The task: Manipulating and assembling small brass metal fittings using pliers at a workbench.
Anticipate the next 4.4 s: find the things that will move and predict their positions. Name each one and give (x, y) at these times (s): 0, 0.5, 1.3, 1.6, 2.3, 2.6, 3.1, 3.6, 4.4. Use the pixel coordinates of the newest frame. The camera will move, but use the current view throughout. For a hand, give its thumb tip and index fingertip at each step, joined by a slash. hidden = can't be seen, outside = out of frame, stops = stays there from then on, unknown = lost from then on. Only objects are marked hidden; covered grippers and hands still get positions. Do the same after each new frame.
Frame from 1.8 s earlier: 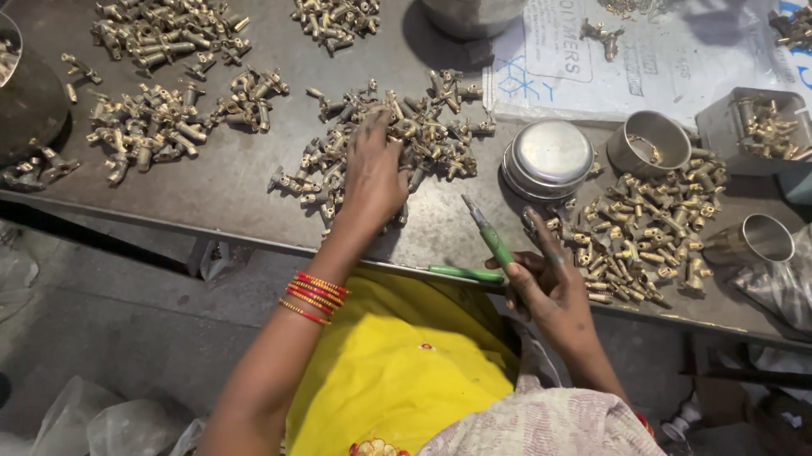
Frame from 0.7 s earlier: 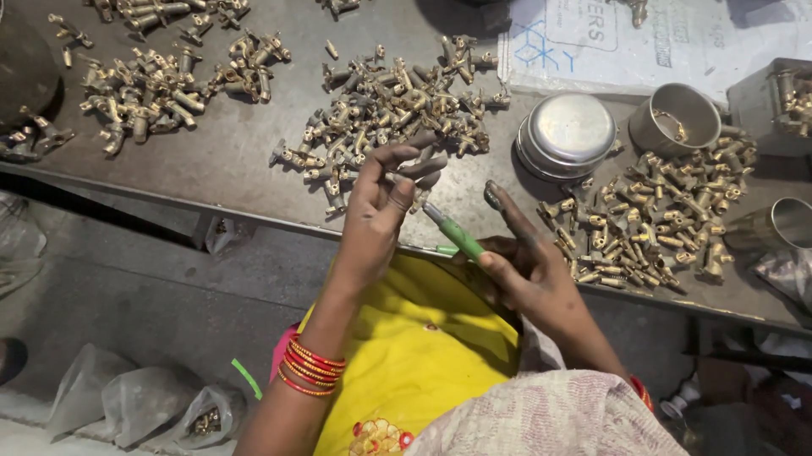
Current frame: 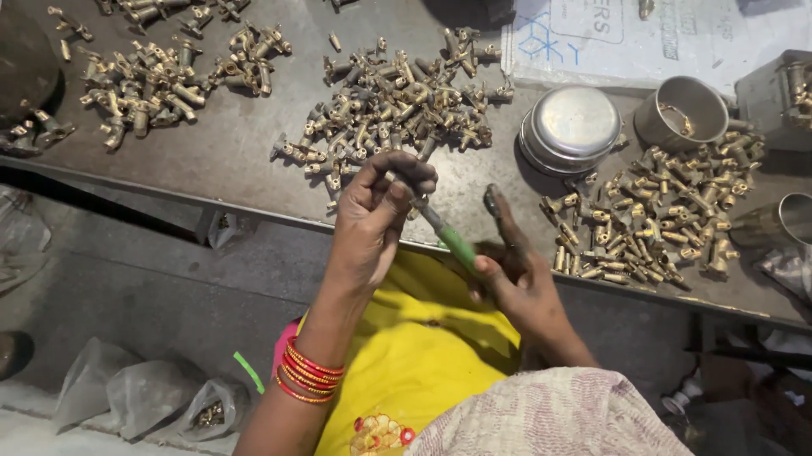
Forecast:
green-handled tool: (457, 244) (461, 244) (461, 325) (448, 335) (439, 304) (435, 256) (438, 273) (464, 261) (464, 255)
brass valve fitting: (403, 186) (386, 211) (446, 253) (443, 281) (426, 230) (395, 210) (358, 186) (405, 189) (390, 172)
left hand: (401, 184)/(409, 160) (390, 210)/(399, 188) (475, 245)/(477, 249) (467, 242)/(479, 245) (451, 222)/(455, 221) (425, 193)/(415, 191) (320, 161)/(353, 153) (394, 178)/(399, 151) (386, 174)/(383, 139)
right hand: (476, 260)/(499, 195) (478, 265)/(511, 192) (440, 242)/(492, 160) (453, 240)/(505, 155) (470, 234)/(488, 156) (457, 288)/(471, 218) (461, 295)/(476, 222) (486, 274)/(494, 211) (492, 261)/(467, 279)

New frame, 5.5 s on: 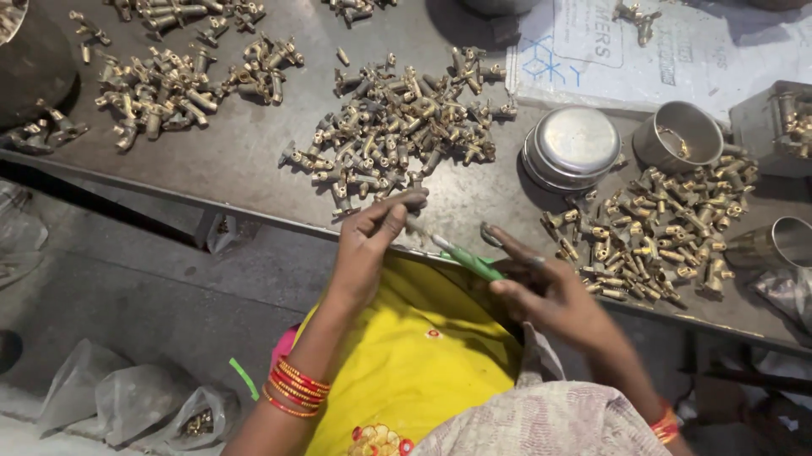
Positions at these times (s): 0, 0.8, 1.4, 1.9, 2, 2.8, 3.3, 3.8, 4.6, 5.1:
green-handled tool: (475, 263) (523, 230) (461, 238) (461, 243) (473, 244) (461, 320) (452, 335) (441, 341) (441, 259) (447, 244)
brass valve fitting: hidden hidden (399, 185) (378, 186) (351, 186) (450, 243) hidden hidden (373, 203) (397, 188)
left hand: (405, 208)/(419, 197) (396, 142)/(389, 136) (374, 188)/(390, 163) (387, 188)/(378, 157) (361, 187)/(341, 149) (468, 239)/(474, 238) (474, 245)/(483, 254) (476, 250)/(477, 256) (349, 166)/(378, 173) (391, 166)/(393, 155)
right hand: (494, 290)/(495, 231) (538, 256)/(567, 200) (483, 257)/(497, 194) (471, 269)/(492, 211) (484, 272)/(512, 210) (468, 260)/(514, 172) (464, 244)/(499, 181) (463, 221)/(448, 185) (457, 285)/(475, 218) (467, 273)/(496, 207)

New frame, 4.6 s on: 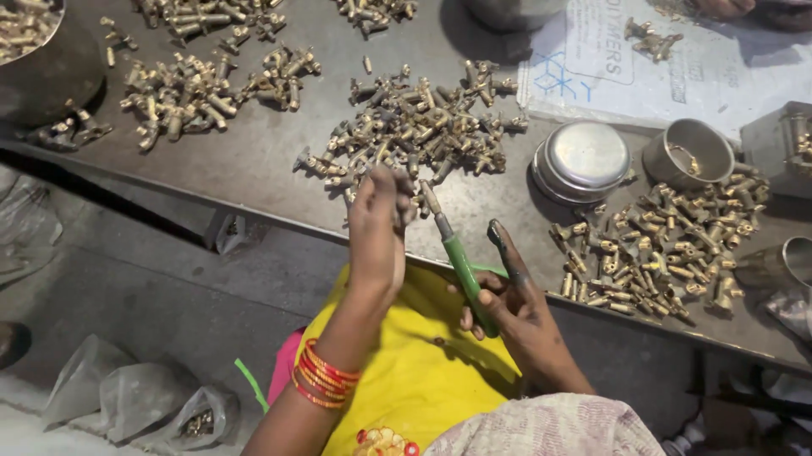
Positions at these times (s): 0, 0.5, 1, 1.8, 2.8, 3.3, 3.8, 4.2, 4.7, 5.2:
green-handled tool: (462, 269) (469, 254) (489, 244) (492, 266) (611, 221) (525, 242) (469, 259) (475, 255) (480, 269) (476, 275)
brass valve fitting: (398, 209) (422, 196) (435, 187) (386, 165) (621, 99) (660, 34) stops
brass valve fitting: hidden hidden hidden hidden hidden hidden (410, 192) (419, 211) (375, 206) (423, 235)
left hand: (378, 171)/(404, 180) (419, 174)/(421, 163) (435, 185)/(439, 154) (384, 167)/(380, 135) (366, 176)/(371, 155) (388, 159)/(381, 149) (416, 192)/(402, 175) (428, 205)/(423, 179) (390, 205)/(382, 172) (453, 229)/(460, 214)
right hand: (478, 295)/(498, 229) (488, 284)/(521, 220) (508, 275)/(518, 225) (515, 291)/(532, 222) (622, 237)/(666, 187) (541, 274)/(569, 216) (489, 283)/(509, 222) (496, 281)/(508, 223) (495, 295)/(527, 228) (489, 290)/(506, 225)

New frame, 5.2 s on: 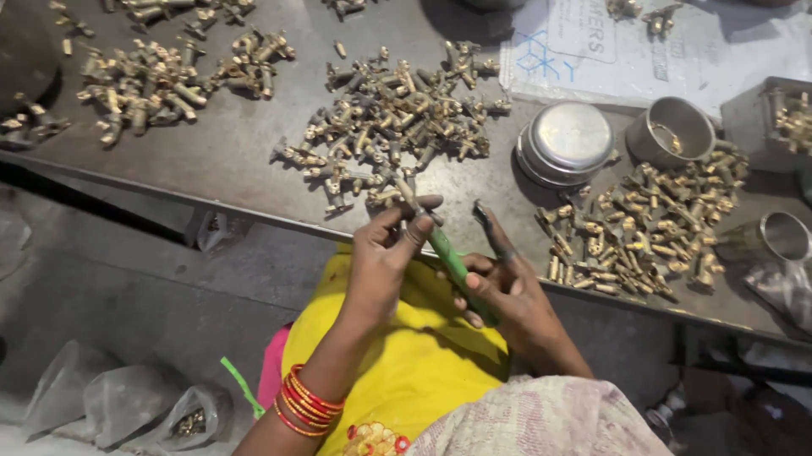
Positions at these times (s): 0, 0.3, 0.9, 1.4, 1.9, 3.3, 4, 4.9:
green-handled tool: (455, 266) (441, 313) (451, 336) (446, 344) (447, 264) (467, 260) (468, 261) (575, 202)
brass valve fitting: (400, 228) (438, 235) (447, 244) (456, 253) (398, 219) (409, 188) (354, 160) (544, 96)
left hand: (429, 220)/(436, 205) (461, 228)/(468, 228) (477, 248)/(485, 251) (477, 251)/(480, 257) (436, 206)/(422, 208) (403, 181)/(410, 153) (344, 154)/(343, 126) (354, 178)/(353, 164)
right hand: (469, 281)/(484, 213) (464, 270)/(504, 173) (463, 246)/(514, 161) (455, 225)/(474, 158) (463, 288)/(478, 221) (487, 267)/(492, 210) (490, 277)/(504, 208) (592, 216)/(625, 164)

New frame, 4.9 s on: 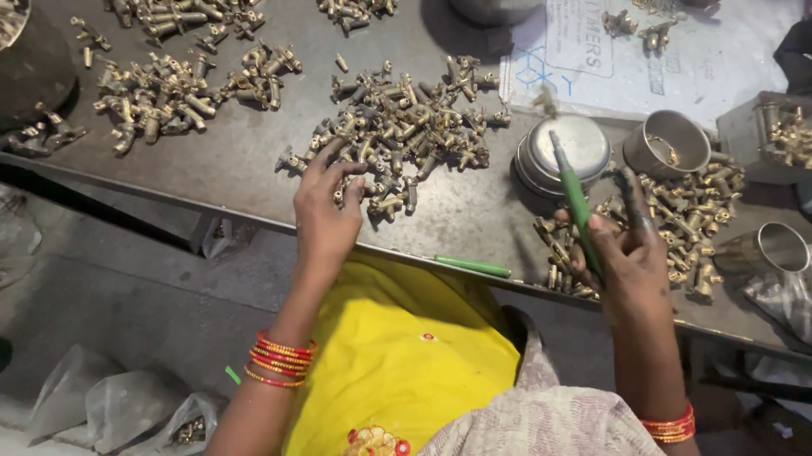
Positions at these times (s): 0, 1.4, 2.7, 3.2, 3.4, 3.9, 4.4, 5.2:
green-handled tool: (577, 205) (472, 225) (471, 259) (460, 327) (458, 336) (448, 344) (452, 279) (449, 253)
brass valve fitting: (547, 101) (621, 32) (621, 32) (621, 32) (621, 32) (621, 32) (621, 32) hidden
brass valve fitting: hidden (410, 185) (418, 215) hidden hidden hidden (416, 221) (407, 200)
left hand: (359, 182)/(359, 167) (410, 186)/(405, 159) (448, 205)/(454, 197) (487, 247)/(491, 252) (485, 244)/(488, 252) (485, 247)/(485, 256) (445, 204)/(442, 207) (402, 176)/(408, 173)
right hand: (594, 219)/(626, 168) (488, 250)/(491, 202) (492, 270)/(486, 208) (468, 252)/(513, 163) (467, 243)/(508, 175) (470, 227)/(458, 188) (473, 283)/(473, 231) (464, 276)/(503, 204)

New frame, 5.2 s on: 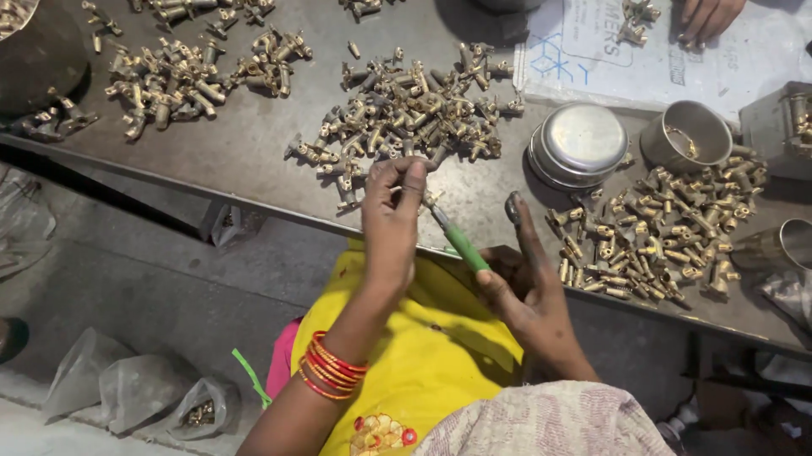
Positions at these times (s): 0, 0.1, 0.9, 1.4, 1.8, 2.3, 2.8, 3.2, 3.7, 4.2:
green-handled tool: (466, 250) (468, 250) (488, 258) (492, 253) (490, 258) (582, 204) (483, 248) (467, 252) (464, 252) (465, 260)
brass valve fitting: (424, 194) (426, 193) (439, 186) (415, 163) (436, 211) (613, 25) hidden hidden hidden hidden
left hand: (420, 169)/(426, 166) (421, 170)/(427, 157) (432, 185)/(435, 152) (408, 161)/(406, 128) (422, 201)/(434, 182) (365, 179)/(361, 158) (379, 179)/(384, 180) (405, 196)/(402, 190) (406, 189)/(398, 161) (411, 197)/(409, 164)
right hand: (481, 273)/(523, 200) (487, 272)/(519, 200) (512, 266)/(488, 272) (507, 267)/(525, 200) (505, 281)/(510, 212) (597, 215)/(628, 170) (502, 274)/(522, 217) (489, 269)/(500, 212) (480, 273)/(495, 208) (487, 277)/(498, 218)

